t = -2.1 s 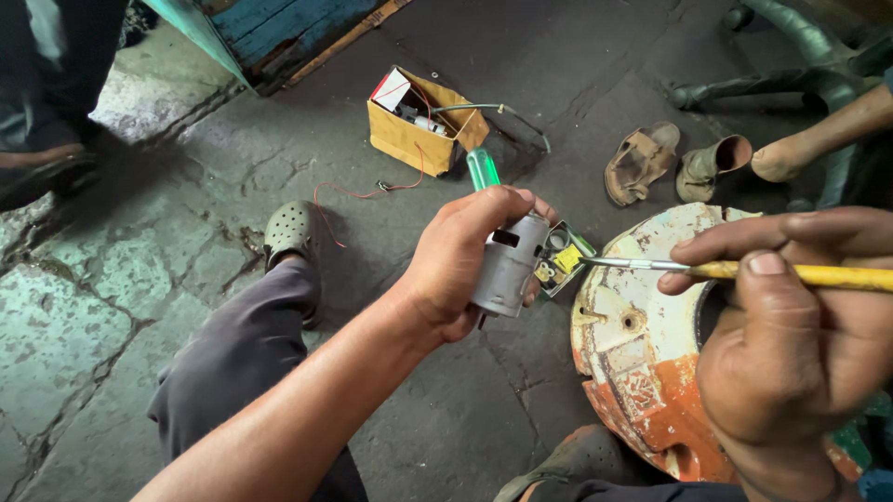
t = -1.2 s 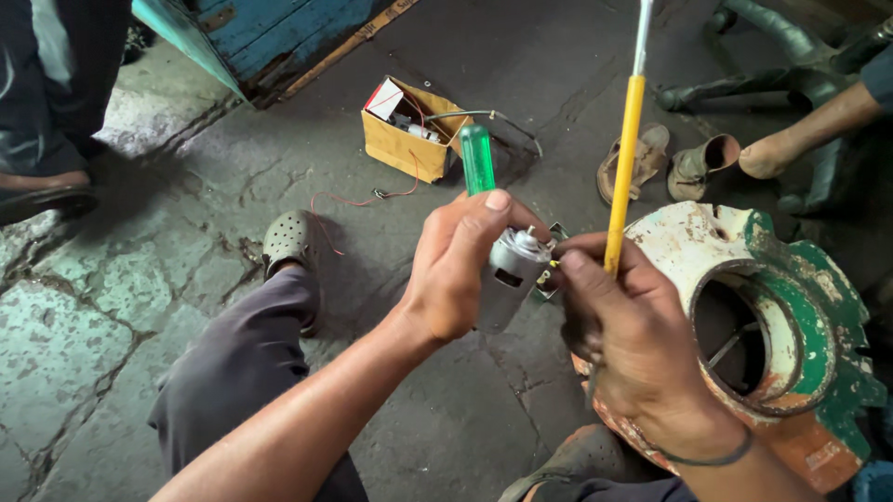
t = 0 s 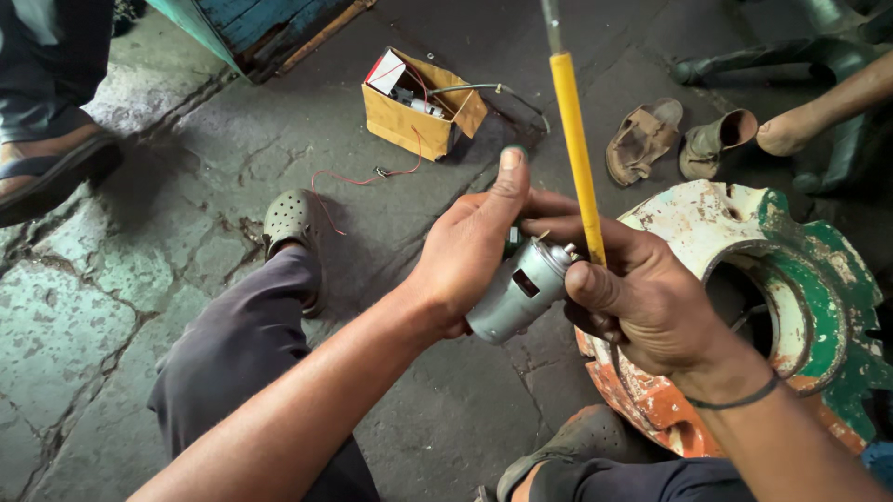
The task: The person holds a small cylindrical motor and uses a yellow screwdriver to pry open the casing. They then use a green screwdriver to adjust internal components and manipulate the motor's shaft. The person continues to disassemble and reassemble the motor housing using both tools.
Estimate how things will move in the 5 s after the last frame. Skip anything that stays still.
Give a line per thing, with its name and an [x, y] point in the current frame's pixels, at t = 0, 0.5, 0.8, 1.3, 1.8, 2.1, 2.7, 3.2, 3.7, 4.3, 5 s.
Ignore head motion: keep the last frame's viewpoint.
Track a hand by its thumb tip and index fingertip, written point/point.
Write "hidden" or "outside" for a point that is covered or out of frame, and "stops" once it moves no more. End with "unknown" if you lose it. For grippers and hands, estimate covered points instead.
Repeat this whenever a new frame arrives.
small silver cylindrical motor: [520, 290] [521, 279] [514, 271] [582, 214] [578, 213] [578, 216] [578, 218] [553, 232] [540, 246] [541, 242] [541, 255]
yellow screwdriver: [579, 165] [553, 192] [556, 184] [689, 126] [690, 130] [686, 133] [687, 138] [695, 150] [653, 169] [631, 171] [570, 218]
green-handled screwdriver: [512, 237] [476, 129] [448, 118] [465, 150] [473, 197] [471, 179] [458, 178] [503, 281] [496, 291] stops
left hand: [510, 154]/[575, 215] [491, 146]/[541, 181] [471, 134]/[521, 187] [494, 150]/[478, 97] [506, 186]/[503, 202] [501, 153]/[507, 196] [480, 185]/[487, 152] [531, 176]/[554, 227] [526, 175]/[547, 234] [533, 182]/[546, 233] [523, 194]/[544, 246]
right hand: [580, 273]/[540, 236] [558, 301]/[538, 239] [555, 291]/[542, 231] [635, 227]/[632, 183] [633, 223]/[632, 185] [631, 226]/[633, 188] [633, 222]/[632, 190] [607, 260]/[624, 197] [592, 286]/[604, 212] [588, 272]/[598, 208] [569, 307]/[604, 232]

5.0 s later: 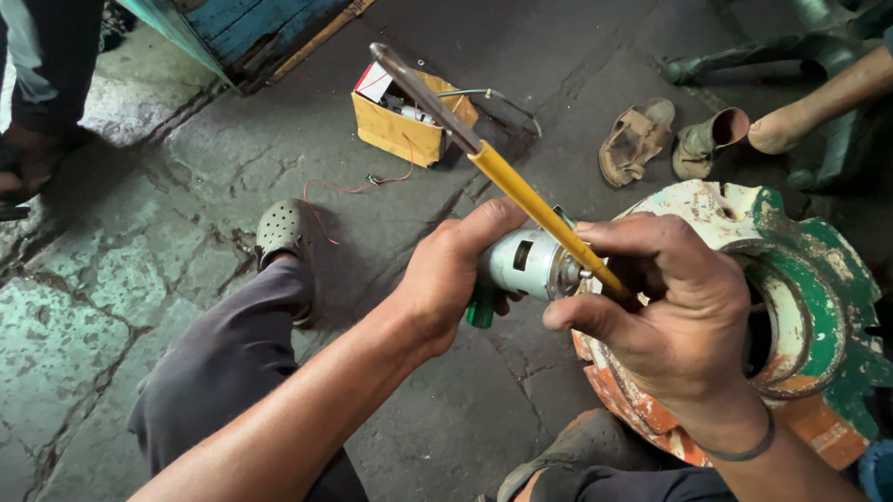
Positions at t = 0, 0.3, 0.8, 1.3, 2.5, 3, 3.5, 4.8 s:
small silver cylindrical motor: [529, 264] [531, 252] [534, 248] [536, 250] [533, 266] [538, 264] [565, 233] [562, 234]
yellow screwdriver: [555, 227] [569, 197] [585, 167] [585, 158] [574, 154] [567, 152] [603, 148] [614, 152]
green-handled screwdriver: [481, 303] [483, 284] [456, 180] [447, 179] [496, 319] [501, 311] [507, 301] [496, 211]
left hand: [509, 202]/[533, 253] [511, 187]/[523, 247] [525, 211]/[505, 230] [534, 232]/[497, 239] [517, 207]/[534, 278] [512, 188]/[493, 290] [547, 210]/[561, 250] [560, 221]/[551, 256]
right hand: [557, 318]/[590, 240] [566, 296]/[596, 240] [589, 280]/[603, 234] [606, 284]/[601, 239] [572, 236]/[572, 230] [594, 210]/[573, 232] [628, 181]/[611, 220] [621, 177]/[603, 221]

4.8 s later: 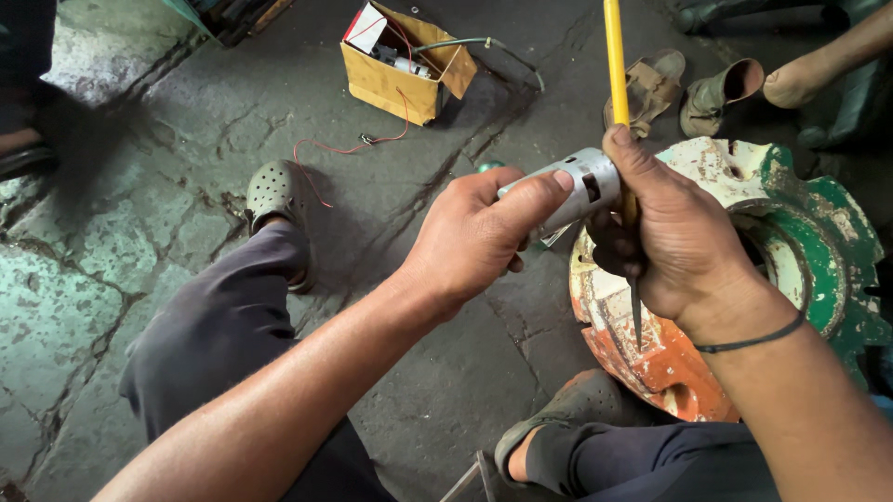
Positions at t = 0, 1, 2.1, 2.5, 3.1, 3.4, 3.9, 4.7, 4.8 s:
small silver cylindrical motor: [562, 195] [532, 198] [557, 219] [546, 219] [548, 205] [481, 190] [518, 251] [525, 258] [533, 245]
yellow screwdriver: [619, 105] [635, 100] [597, 109] [594, 110] [663, 85] [681, 135] [640, 115] [592, 144] [596, 140]
green-handled screwdriver: [491, 172] [496, 255] [506, 182] [488, 171] [493, 189] [466, 251] [474, 301] hidden hidden
left hand: [560, 180]/[550, 220] [532, 211]/[553, 189] [587, 253]/[543, 245] [575, 248]/[525, 213] [574, 212]/[550, 219] [468, 106]/[506, 165] [497, 121]/[554, 241] [506, 143]/[520, 226] [505, 143]/[517, 236]
right hand: [627, 132]/[606, 182] [639, 143]/[599, 166] [573, 187]/[585, 188] [567, 185]/[578, 188] [676, 128]/[621, 160] [671, 137]/[614, 168] [602, 172]/[567, 171] [548, 203]/[555, 214] [550, 201]/[556, 211]

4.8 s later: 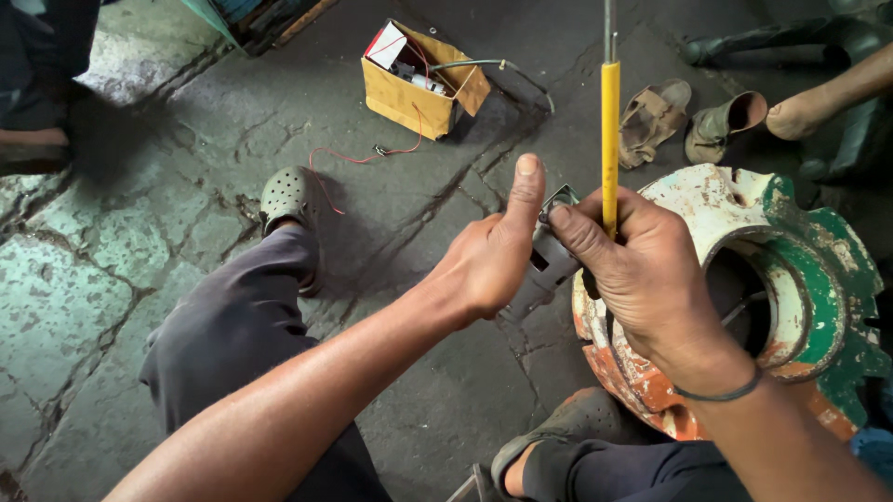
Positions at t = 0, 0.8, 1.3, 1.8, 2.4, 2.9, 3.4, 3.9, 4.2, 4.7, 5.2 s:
small silver cylindrical motor: [544, 261] [549, 250] [550, 255] [540, 234] [551, 248] [559, 262] [536, 246] [536, 244] [542, 243] [547, 242] [547, 253]
yellow screwdriver: [610, 165] [611, 164] [609, 161] [611, 146] [621, 149] [602, 175] [639, 131] [656, 127] [656, 126] [630, 147] [633, 161]
green-handled screwdriver: hidden [509, 200] [515, 201] [492, 296] [501, 314] [503, 320] [495, 313] [502, 315] [494, 306] [533, 204] [513, 257]
left hand: [523, 162]/[527, 252] [538, 170]/[509, 257] [550, 174]/[515, 260] [546, 169]/[575, 237] [556, 183]/[578, 258] [567, 196]/[587, 268] [549, 170]/[556, 271] [551, 168]/[557, 270] [548, 167]/[578, 251] [573, 295]/[546, 281] [563, 303]/[554, 293]
right hand: [563, 219]/[568, 230] [566, 223]/[568, 224] [566, 211]/[574, 228] [608, 193]/[580, 185] [598, 187]/[591, 202] [594, 201]/[588, 216] [619, 197]/[582, 195] [627, 201]/[589, 197] [622, 194]/[587, 199] [595, 217]/[581, 206] [581, 241]/[572, 226]

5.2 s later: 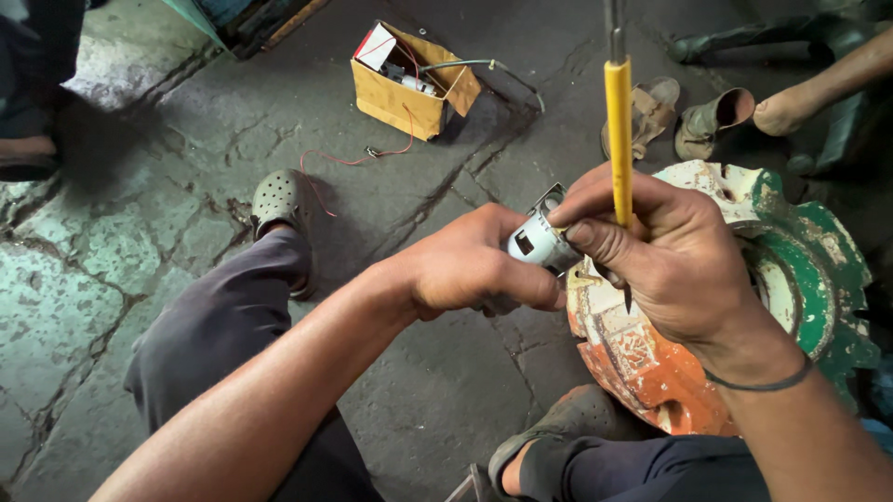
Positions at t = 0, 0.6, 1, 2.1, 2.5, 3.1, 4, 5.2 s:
small silver cylindrical motor: [537, 248] [534, 255] [535, 256] [526, 212] [514, 192] [512, 195] [514, 203] [515, 201]
yellow screwdriver: [621, 153] [636, 154] [636, 154] [641, 150] [609, 168] [601, 179] [590, 183] [607, 161]
green-handled screwdriver: [504, 252] [482, 313] [484, 315] [493, 160] [469, 143] stops
left hand: [554, 298]/[545, 288] [553, 304]/[553, 297] [553, 302]/[552, 296] [574, 264]/[552, 195] [561, 237]/[536, 156] [551, 230]/[532, 162] [550, 241]/[528, 172] [550, 234]/[528, 164]
right hand: [571, 235]/[562, 221] [575, 235]/[569, 230] [575, 235]/[572, 230] [621, 183]/[588, 187] [594, 201]/[577, 192] [590, 201]/[589, 176] [591, 197]/[588, 172] [581, 199]/[574, 168]

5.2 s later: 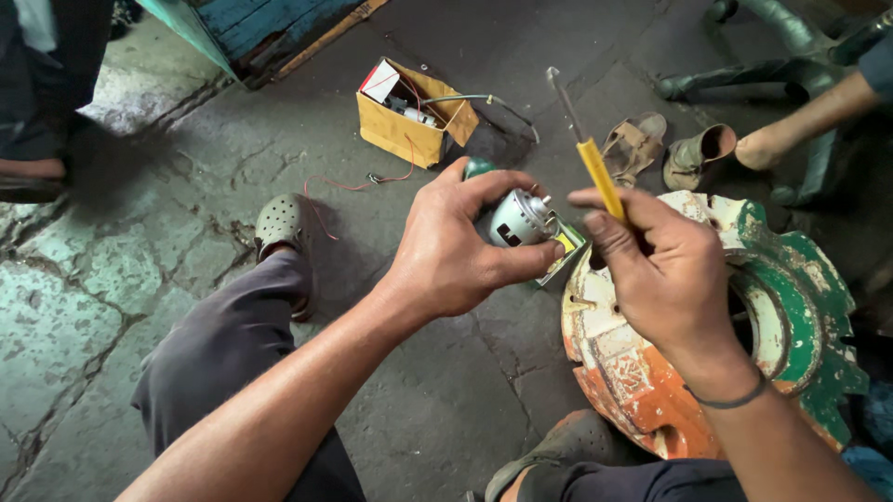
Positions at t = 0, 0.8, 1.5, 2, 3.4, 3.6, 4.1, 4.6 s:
small silver cylindrical motor: [519, 223] [523, 224] [476, 207] [508, 236] [523, 238] [511, 246] [503, 240] [465, 199]
yellow screwdriver: [604, 188] [653, 158] [613, 200] [571, 213] [599, 215] [646, 178] [608, 191] [573, 233]
green-handled screwdriver: [479, 170] [487, 168] [470, 263] [494, 288] [500, 283] [492, 278] [473, 267] [454, 256]
left hand: [551, 254]/[531, 189] [556, 257]/[536, 192] [466, 145]/[493, 178] [500, 176]/[541, 215] [522, 174]/[555, 198] [509, 167]/[561, 214] [498, 174]/[546, 199] [451, 129]/[494, 153]
right hand: [580, 223]/[573, 194] [611, 201]/[602, 176] [597, 229]/[580, 220] [519, 291]/[542, 187] [559, 268]/[581, 182] [626, 202]/[594, 191] [598, 212]/[572, 197] [578, 245]/[588, 222]

